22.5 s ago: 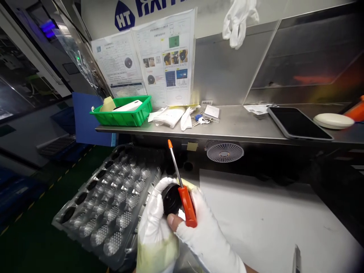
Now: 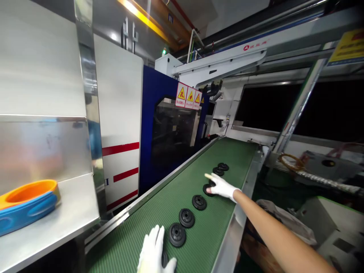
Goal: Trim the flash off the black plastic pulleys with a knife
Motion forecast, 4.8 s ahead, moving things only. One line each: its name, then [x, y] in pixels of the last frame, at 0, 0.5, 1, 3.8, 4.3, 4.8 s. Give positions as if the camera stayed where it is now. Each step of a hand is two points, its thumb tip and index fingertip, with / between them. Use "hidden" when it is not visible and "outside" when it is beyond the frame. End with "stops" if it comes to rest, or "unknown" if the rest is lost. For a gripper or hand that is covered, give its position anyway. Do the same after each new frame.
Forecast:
black plastic pulley: [177, 234] [179, 231] [184, 224] hidden hidden hidden
left hand: [164, 256]/[163, 229] [174, 241]/[172, 221] [183, 232]/[180, 214] unknown
right hand: [209, 186]/[208, 176] [210, 187]/[207, 178] [206, 212]/[191, 199] unknown

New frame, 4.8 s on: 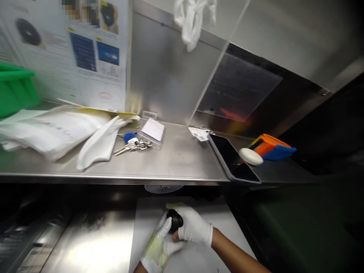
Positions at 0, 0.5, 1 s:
stack of black plastic pulleys: [174, 221] [297, 261] outside
left hand: [168, 219]/[173, 210] [300, 260]/[288, 242] outside
right hand: [175, 240]/[167, 209] outside/[286, 243] outside

